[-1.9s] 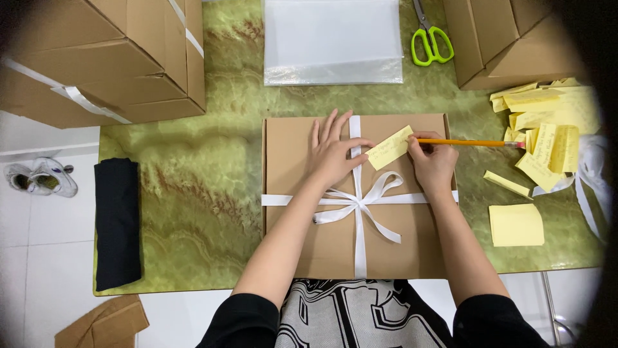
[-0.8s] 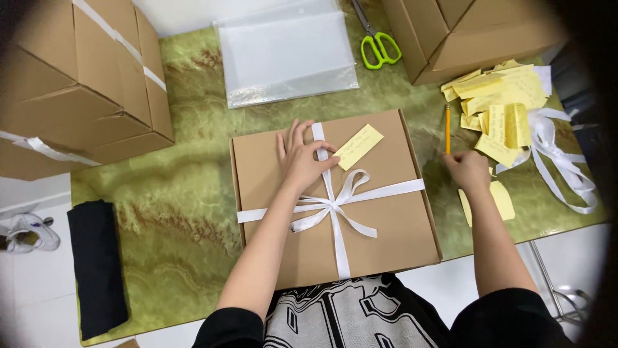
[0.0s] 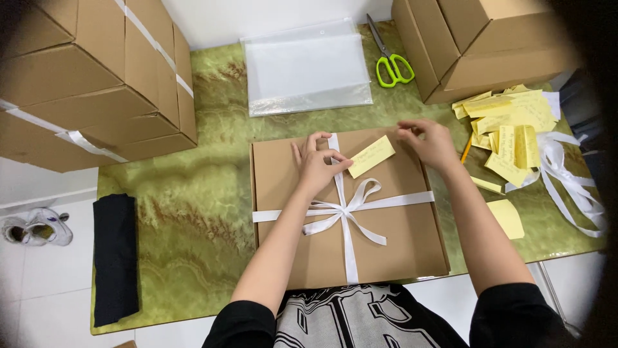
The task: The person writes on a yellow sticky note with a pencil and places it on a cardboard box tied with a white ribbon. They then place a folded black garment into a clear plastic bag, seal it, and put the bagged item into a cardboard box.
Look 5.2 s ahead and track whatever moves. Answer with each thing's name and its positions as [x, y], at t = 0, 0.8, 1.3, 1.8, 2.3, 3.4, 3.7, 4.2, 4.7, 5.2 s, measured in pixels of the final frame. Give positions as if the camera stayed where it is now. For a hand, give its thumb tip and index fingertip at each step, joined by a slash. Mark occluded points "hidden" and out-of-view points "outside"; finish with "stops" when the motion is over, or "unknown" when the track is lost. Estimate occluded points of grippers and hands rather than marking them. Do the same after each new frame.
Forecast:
yellow handwritten sticky note: [371, 157] [377, 151] [350, 182] [349, 184] [347, 185] [349, 191] [342, 169] outside hidden hidden
cardboard box tied with white ribbon: [345, 207] [345, 207] [345, 207] [345, 207] [345, 207] [345, 203] [341, 185] outside outside outside
left hand: [351, 164]/[347, 162] [338, 159]/[328, 142] [339, 177]/[329, 151] [325, 190]/[326, 176] [335, 199]/[330, 185] [264, 252]/[255, 249] [237, 241]/[239, 248] outside unknown
right hand: [401, 134]/[403, 126] [393, 142]/[398, 137] [363, 171]/[362, 165] [357, 180]/[371, 149] [364, 184]/[380, 142] [440, 239]/[431, 236] [449, 227]/[436, 217] [569, 78]/[518, 13] unknown

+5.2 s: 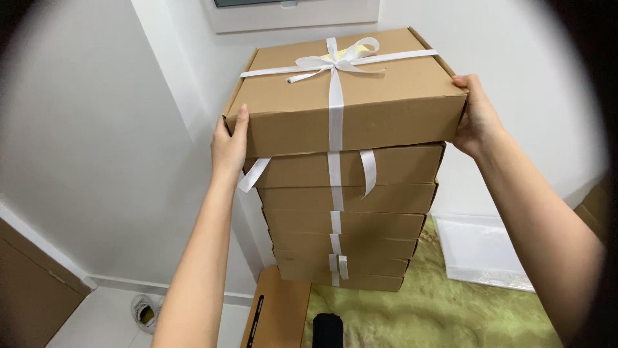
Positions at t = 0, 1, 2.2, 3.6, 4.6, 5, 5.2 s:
cardboard box tied with white ribbon: [336, 85] [295, 168] [295, 168] [295, 168] hidden hidden hidden
clear plastic zip bag: [483, 251] [483, 251] [496, 255] [536, 328] outside outside outside
left hand: [249, 105]/[227, 114] [416, 196]/[419, 186] [460, 289]/[437, 281] [475, 291]/[460, 284] outside outside outside
right hand: [454, 79]/[439, 89] [563, 185]/[533, 189] [579, 300]/[579, 295] [602, 293]/[602, 291] outside outside outside

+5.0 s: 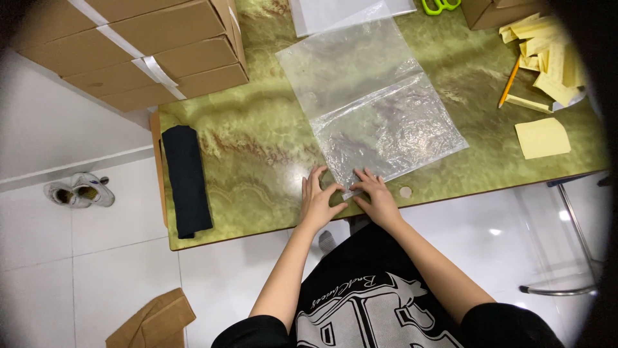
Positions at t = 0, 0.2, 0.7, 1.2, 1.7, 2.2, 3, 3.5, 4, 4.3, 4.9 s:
clear plastic zip bag: [370, 100] [369, 99] [365, 97] [351, 92] [355, 86] [356, 90] [354, 96] [359, 77] [348, 79] [349, 89] [349, 89]
rolled black garment: [186, 181] [186, 181] [186, 181] [186, 181] [186, 181] [186, 181] [186, 181] [186, 181] [191, 178] [214, 175] [369, 140]
left hand: [347, 205]/[342, 190] [340, 196]/[339, 190] [318, 181]/[316, 178] [317, 171]/[318, 157] [347, 118]/[342, 120] [348, 93]/[344, 97] [354, 103]/[351, 105] [355, 136]/[341, 117] [199, 179]/[171, 186] [225, 174]/[195, 178] [375, 148]/[354, 135]
right hand: [354, 200]/[350, 189] [345, 192]/[342, 186] [364, 168]/[360, 161] [420, 137]/[415, 130] [362, 143]/[347, 134] [349, 86]/[351, 67] [333, 85]/[338, 47] [338, 91]/[348, 42] [359, 150]/[366, 113] [362, 178]/[356, 171] [367, 130]/[359, 133]

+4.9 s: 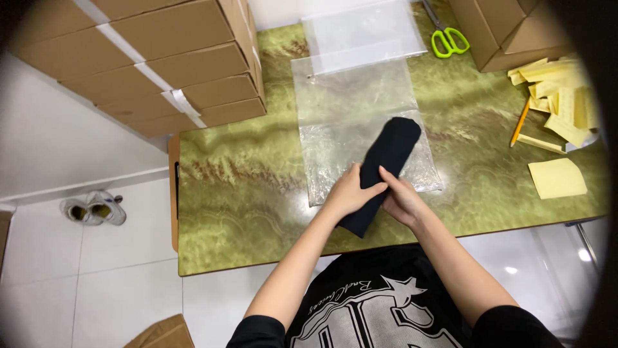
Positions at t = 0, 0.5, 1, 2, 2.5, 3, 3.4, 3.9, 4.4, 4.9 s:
clear plastic zip bag: [362, 126] [362, 127] [362, 123] [361, 123] [361, 123] [365, 125] [370, 124] [350, 134] stops
rolled black garment: [380, 176] [418, 198] [415, 208] [423, 215] [421, 221] [412, 215] [404, 163] [370, 154] [366, 151] [339, 113]
left hand: [388, 185]/[366, 170] [341, 204]/[344, 190] [337, 200]/[342, 198] [340, 200]/[338, 201] [336, 198]/[340, 194] [342, 192]/[358, 177] [356, 201]/[374, 193] [352, 221]/[367, 211] [352, 211]/[315, 191] [345, 210]/[313, 180]
right hand: [379, 166]/[370, 168] [408, 189]/[411, 194] [405, 210]/[406, 205] [411, 218]/[414, 212] [411, 229]/[413, 221] [400, 215]/[401, 208] [406, 163]/[423, 155] [370, 152]/[402, 142] [367, 187]/[361, 163] [336, 145]/[332, 122]

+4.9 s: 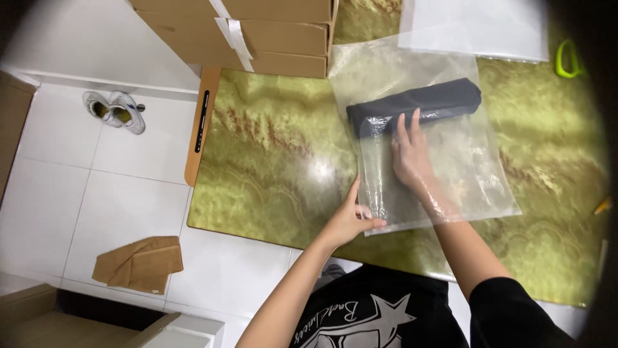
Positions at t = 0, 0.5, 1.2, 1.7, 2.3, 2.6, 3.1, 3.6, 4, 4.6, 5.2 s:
clear plastic zip bag: [420, 130] [420, 127] [410, 134] [394, 174] [389, 175] [389, 172] [392, 171] [391, 170] [389, 172] stops
rolled black garment: [413, 107] [403, 54] [399, 54] [395, 97] stops
left hand: [383, 226]/[356, 176] [376, 225]/[357, 176] [354, 195]/[347, 185] [328, 236]/[312, 211] [369, 155]/[360, 125] [367, 164]/[359, 134] [353, 157]/[339, 130] [371, 219]/[370, 191] [324, 223]/[310, 198] [307, 254]/[295, 244] [311, 251]/[298, 230]
right hand: [395, 142]/[401, 114] [377, 91]/[388, 57] [438, 201]/[452, 176] [455, 211]/[445, 208] [384, 156]/[388, 131] [399, 160]/[402, 138] [427, 156]/[435, 134] [372, 219]/[373, 193] [415, 230]/[415, 221] [315, 267]/[317, 265] [388, 279]/[390, 271]

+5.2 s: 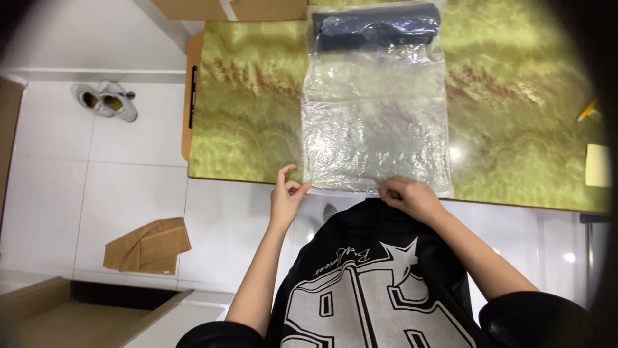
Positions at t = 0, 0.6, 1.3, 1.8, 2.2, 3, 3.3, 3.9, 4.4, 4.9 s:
clear plastic zip bag: [375, 102] [379, 99] [380, 106] [379, 39] [386, 9] [382, 107] [380, 111] stops
rolled black garment: [376, 28] [376, 28] [375, 26] outside [377, 2] [383, 77] [379, 80] [379, 81] [381, 85] [381, 88]
left hand: [308, 186]/[294, 168] [307, 150]/[304, 139] [308, 104]/[307, 105] [302, 0]/[303, 7] [295, 1]/[301, 6] [313, 139]/[304, 144] [316, 105]/[309, 101] [312, 98]/[311, 100] [309, 100]/[310, 101] [310, 133]/[307, 129]
right hand: [384, 202]/[385, 194] [438, 173]/[442, 167] [440, 94]/[447, 100] [482, 8]/[473, 20] [482, 19]/[490, 27] [448, 152]/[455, 146] [445, 91]/[450, 83] [443, 84]/[446, 90] [447, 99]/[447, 101] [446, 145]/[460, 132]

